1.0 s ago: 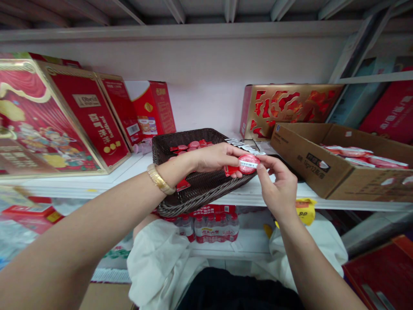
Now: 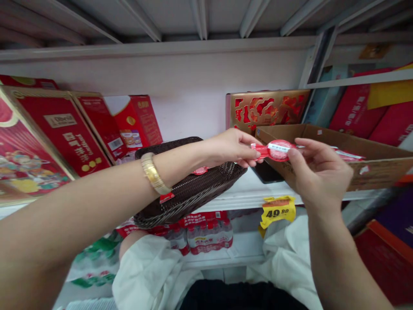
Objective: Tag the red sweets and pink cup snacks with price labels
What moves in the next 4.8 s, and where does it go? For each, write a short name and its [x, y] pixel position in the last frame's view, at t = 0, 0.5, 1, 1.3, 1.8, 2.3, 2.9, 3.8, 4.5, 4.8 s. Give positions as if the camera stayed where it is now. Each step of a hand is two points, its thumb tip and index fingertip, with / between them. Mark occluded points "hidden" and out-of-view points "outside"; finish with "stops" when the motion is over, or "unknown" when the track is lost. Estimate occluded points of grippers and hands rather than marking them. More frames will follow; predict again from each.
red wrapped sweet: hidden hidden hidden [210, 164] [208, 158] [227, 165] [228, 168] stops
white price label: hidden hidden [240, 161] [238, 161] [238, 160] [233, 161] [231, 165] stops
left hand: [262, 158]/[268, 153] [261, 136]/[265, 130] [211, 172]/[210, 163] [212, 168]/[213, 160] [208, 159]/[209, 160] [227, 172]/[234, 161] [233, 169]/[237, 162] stops
right hand: [289, 151]/[294, 142] [326, 140]/[327, 133] [250, 160]/[248, 157] [243, 160]/[244, 160] [242, 160]/[244, 163] [241, 161]/[244, 159] [238, 165]/[242, 157] [239, 167]/[240, 165] stops

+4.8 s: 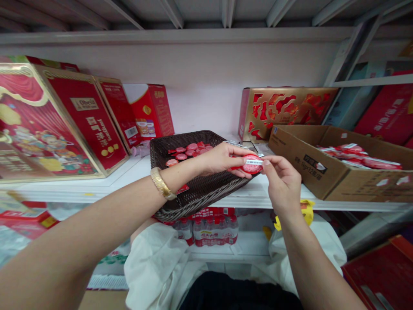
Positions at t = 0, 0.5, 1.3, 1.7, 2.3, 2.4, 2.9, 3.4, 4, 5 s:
red wrapped sweet: [251, 164] [252, 164] [359, 129] hidden hidden hidden hidden hidden hidden hidden
red wrapped sweet: hidden hidden hidden hidden [215, 165] [215, 165] [218, 166] [229, 157] [235, 162] [237, 161]
white price label: [254, 162] [256, 161] [377, 124] hidden hidden hidden hidden hidden hidden hidden
white price label: hidden hidden hidden hidden [257, 156] [257, 156] [256, 156] [255, 157] [240, 158] [240, 160]
left hand: [254, 164]/[263, 158] [246, 165]/[257, 154] [332, 132]/[335, 116] [284, 123]/[286, 113] unknown
right hand: [265, 161]/[261, 162] [265, 163]/[263, 162] [376, 132]/[396, 123] [363, 137]/[365, 129] [270, 154]/[266, 154] [268, 154]/[264, 153] [263, 154]/[260, 155] [261, 155]/[261, 156] [248, 157]/[246, 158] [250, 158]/[247, 161]

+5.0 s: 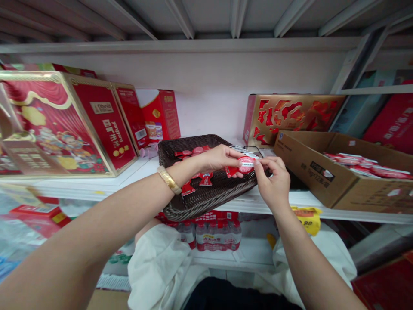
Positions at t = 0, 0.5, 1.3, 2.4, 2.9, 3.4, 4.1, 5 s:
red wrapped sweet: [243, 165] [243, 165] [262, 159] hidden hidden hidden hidden hidden
white price label: [247, 164] [245, 165] [264, 158] hidden hidden hidden hidden hidden
white price label: hidden hidden hidden hidden [261, 158] [258, 158] [249, 156] [248, 161]
left hand: [247, 168]/[253, 163] [247, 167]/[254, 163] [258, 165]/[254, 166] [228, 157]/[229, 155] unknown
right hand: [257, 163]/[254, 165] [253, 164]/[254, 165] [274, 159]/[273, 159] [290, 153]/[286, 153] [270, 158]/[267, 160] [264, 157]/[263, 160] [258, 155]/[258, 153] [254, 158]/[254, 156]

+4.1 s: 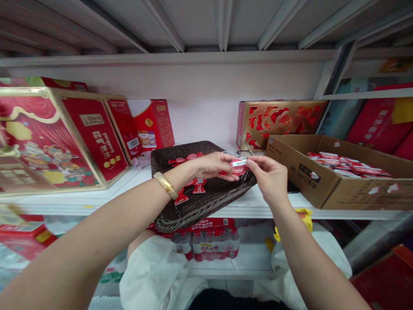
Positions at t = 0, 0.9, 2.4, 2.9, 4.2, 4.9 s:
red wrapped sweet: [237, 168] [236, 168] [322, 145] hidden hidden hidden
white price label: [239, 163] [238, 167] [328, 142] hidden hidden hidden
left hand: [238, 174]/[244, 165] [242, 170]/[247, 164] [309, 146]/[310, 146] [295, 168]/[294, 154] [226, 175]/[223, 174] [227, 178]/[228, 167]
right hand: [247, 161]/[248, 159] [245, 165]/[244, 162] [343, 136]/[338, 137] [387, 146]/[380, 143] [263, 176]/[261, 175] [263, 175]/[258, 173]

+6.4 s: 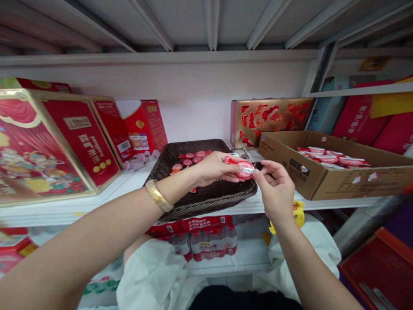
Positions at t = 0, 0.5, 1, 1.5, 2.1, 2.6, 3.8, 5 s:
red wrapped sweet: [243, 169] [245, 171] [245, 171] [286, 158] hidden hidden hidden hidden
red wrapped sweet: hidden hidden hidden hidden hidden hidden [238, 146] [246, 167]
white price label: [248, 171] [249, 171] [248, 171] [289, 158] hidden hidden hidden hidden
white price label: hidden hidden hidden hidden hidden [245, 168] [251, 167] [253, 170]
left hand: [247, 171]/[250, 168] [250, 175]/[254, 170] [250, 174]/[254, 170] [273, 157]/[276, 157] [244, 140]/[247, 138] [199, 184]/[192, 182] [242, 153]/[238, 146] [250, 165]/[248, 175]
right hand: [254, 171]/[260, 164] [255, 172]/[255, 167] [256, 171]/[254, 166] [297, 158]/[296, 150] [343, 143]/[340, 136] [257, 163]/[254, 162] [258, 165]/[260, 165] [252, 171]/[255, 170]

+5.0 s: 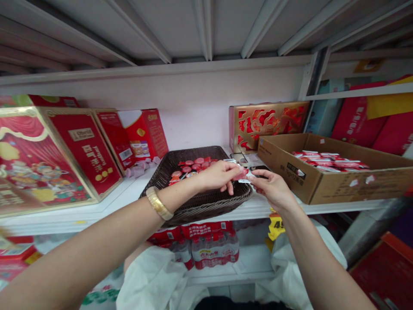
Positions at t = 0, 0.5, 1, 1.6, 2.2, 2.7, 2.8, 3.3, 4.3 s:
red wrapped sweet: [241, 173] [235, 166] [241, 179] [244, 178] [259, 175] hidden hidden hidden hidden
white price label: [249, 176] [255, 176] [244, 178] [247, 176] [262, 172] hidden hidden hidden hidden
left hand: [245, 171]/[244, 180] [236, 155]/[239, 167] [249, 181]/[252, 181] [251, 181]/[254, 180] [257, 178]/[259, 174] [274, 132]/[270, 126] [249, 136]/[248, 132] [207, 180]/[205, 176] [226, 167]/[224, 159]
right hand: [248, 177]/[252, 175] [264, 174]/[270, 169] [248, 174]/[260, 169] [253, 176]/[252, 172] [270, 174]/[268, 169] [344, 155]/[354, 146] [327, 164]/[328, 158] [254, 174]/[253, 173] [255, 172]/[259, 169]

